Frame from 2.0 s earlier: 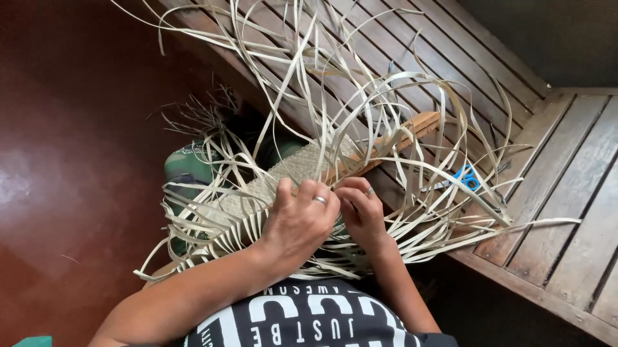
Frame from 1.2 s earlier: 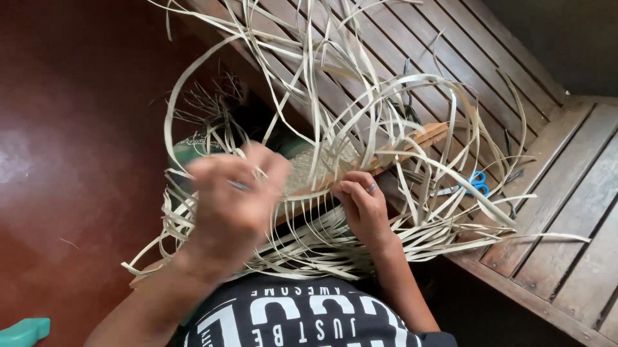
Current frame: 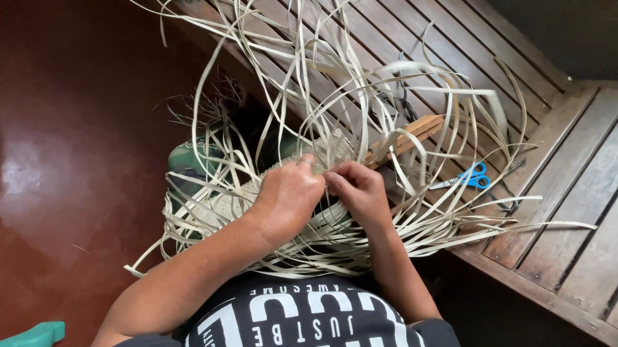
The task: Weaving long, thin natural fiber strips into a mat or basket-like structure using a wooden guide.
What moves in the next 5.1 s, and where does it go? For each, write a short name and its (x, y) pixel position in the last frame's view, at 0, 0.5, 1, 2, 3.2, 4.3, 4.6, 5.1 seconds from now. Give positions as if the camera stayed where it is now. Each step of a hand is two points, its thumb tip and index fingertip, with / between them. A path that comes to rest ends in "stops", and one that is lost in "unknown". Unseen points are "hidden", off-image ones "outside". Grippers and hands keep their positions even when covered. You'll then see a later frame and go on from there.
left hand: (307, 185)/(312, 190) (307, 182)/(310, 193) (315, 188)/(311, 185) (312, 191)/(318, 190) (323, 192)/(324, 194) (328, 184)/(326, 190) (330, 182)/(330, 185) (325, 181)/(328, 184)
right hand: (328, 173)/(326, 174) (334, 191)/(334, 187) (319, 211)/(315, 214) (351, 203)/(362, 198) (340, 190)/(338, 190) (348, 222)/(361, 225) (332, 202)/(338, 209) (358, 190)/(364, 188)

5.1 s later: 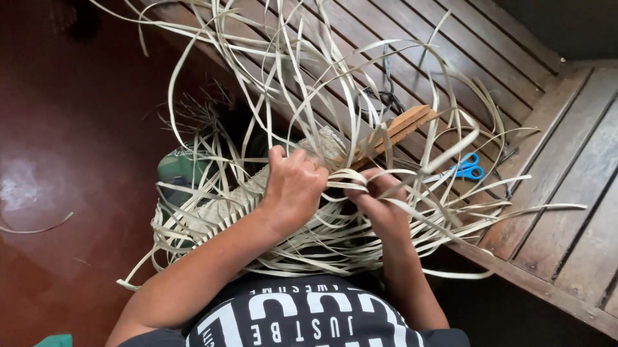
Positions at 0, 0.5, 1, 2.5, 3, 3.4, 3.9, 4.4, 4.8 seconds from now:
left hand: (312, 184)/(315, 186) (320, 180)/(323, 187) (320, 186)/(321, 187) (324, 175)/(335, 166) (342, 95)/(342, 90) (310, 170)/(308, 159) (294, 193)/(298, 193) (296, 194)/(297, 205) (305, 196)/(298, 186)
right hand: (345, 191)/(352, 188) (331, 173)/(334, 173) (336, 227)/(336, 209) (444, 193)/(447, 188) (349, 234)/(350, 233) (339, 203)/(340, 177) (315, 193)/(328, 149) (315, 192)/(328, 153) (348, 185)/(359, 159)

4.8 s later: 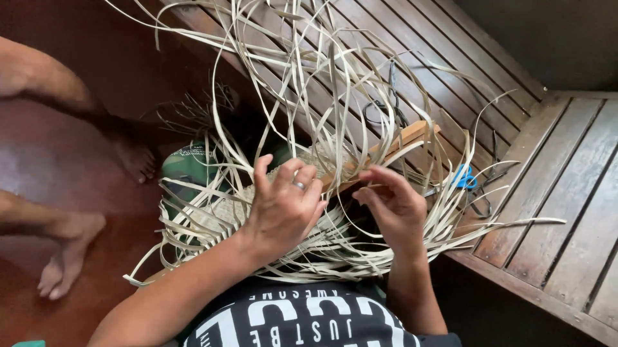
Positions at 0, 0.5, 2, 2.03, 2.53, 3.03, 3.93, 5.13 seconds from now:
left hand: (320, 198)/(315, 188) (331, 196)/(333, 182) (325, 195)/(327, 199) (323, 195)/(328, 198) (318, 168)/(322, 168) (261, 134)/(266, 141) (317, 199)/(313, 205) (323, 201)/(316, 197)
right hand: (360, 189)/(372, 165) (344, 186)/(343, 177) (338, 196)/(338, 195) (338, 195)/(338, 195) (340, 193)/(341, 201) (324, 201)/(326, 198) (331, 195)/(321, 209) (323, 225)/(324, 220)

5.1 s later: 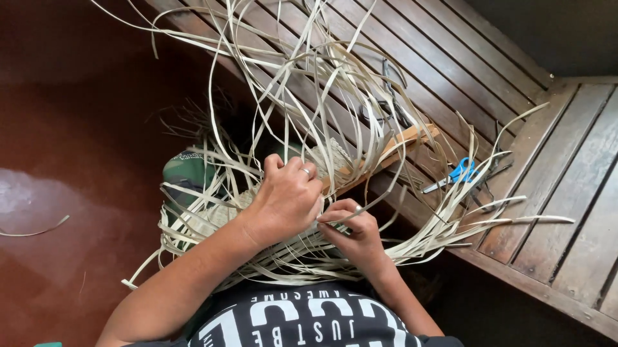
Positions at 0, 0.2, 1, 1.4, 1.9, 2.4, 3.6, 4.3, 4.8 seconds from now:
left hand: (318, 198)/(312, 195) (319, 197)/(314, 196) (319, 196)/(318, 197) (321, 192)/(320, 196) (328, 195)/(324, 203) (326, 194)/(326, 197) (327, 182)/(326, 191) (339, 183)/(333, 190) (332, 188)/(329, 194)
right hand: (319, 223)/(319, 218) (344, 215)/(346, 214) (345, 199)/(353, 197) (341, 211)/(348, 219) (334, 219)/(338, 213) (372, 190)/(379, 187) (335, 208)/(335, 204) (345, 193)/(352, 182) (352, 233)/(355, 212)

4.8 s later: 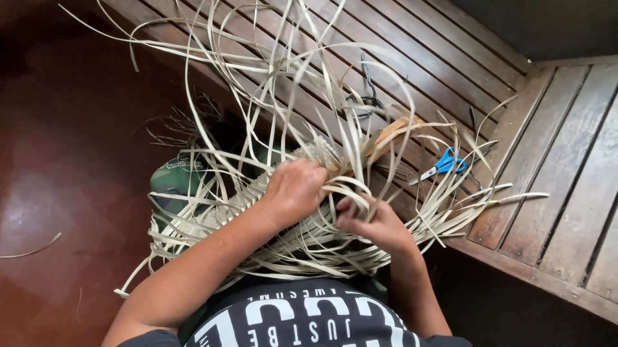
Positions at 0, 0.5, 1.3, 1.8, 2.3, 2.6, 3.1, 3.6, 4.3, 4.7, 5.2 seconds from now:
woven mat with long pale fiber strips: (268, 191) (267, 194) (268, 193) (272, 193) (272, 194) (269, 194) (264, 197) stops
left hand: (319, 186)/(316, 192) (318, 177)/(318, 188) (328, 179)/(327, 178) (327, 176)/(316, 154) (79, 126)/(104, 128) (226, 205)/(200, 214) (307, 195)/(311, 198) (246, 166)/(249, 165) (299, 179)/(296, 185) (304, 187)/(297, 187) (289, 183)/(290, 184)
right hand: (339, 228)/(341, 207) (443, 240)/(446, 239) (324, 186)/(334, 177) (317, 188)/(317, 186) (324, 189)/(322, 182) (318, 188)/(322, 182) (326, 183)/(320, 181) (319, 183)/(320, 182) (348, 206)/(352, 197) (354, 198)/(351, 186) (318, 186)/(323, 146)

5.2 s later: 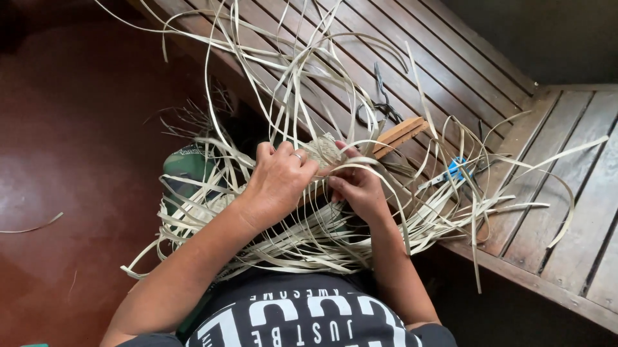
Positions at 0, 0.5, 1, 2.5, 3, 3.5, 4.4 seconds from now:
left hand: (303, 174)/(305, 176) (297, 174)/(299, 175) (311, 173)/(308, 181) (317, 180)/(312, 181) (319, 181)/(318, 182) (311, 178)/(314, 184) (319, 175)/(319, 180)
right hand: (330, 181)/(338, 142) (329, 173)/(331, 173) (330, 167)/(332, 172) (332, 180)/(327, 182) (335, 184)/(342, 179) (341, 173)/(344, 173) (328, 195)/(328, 191)

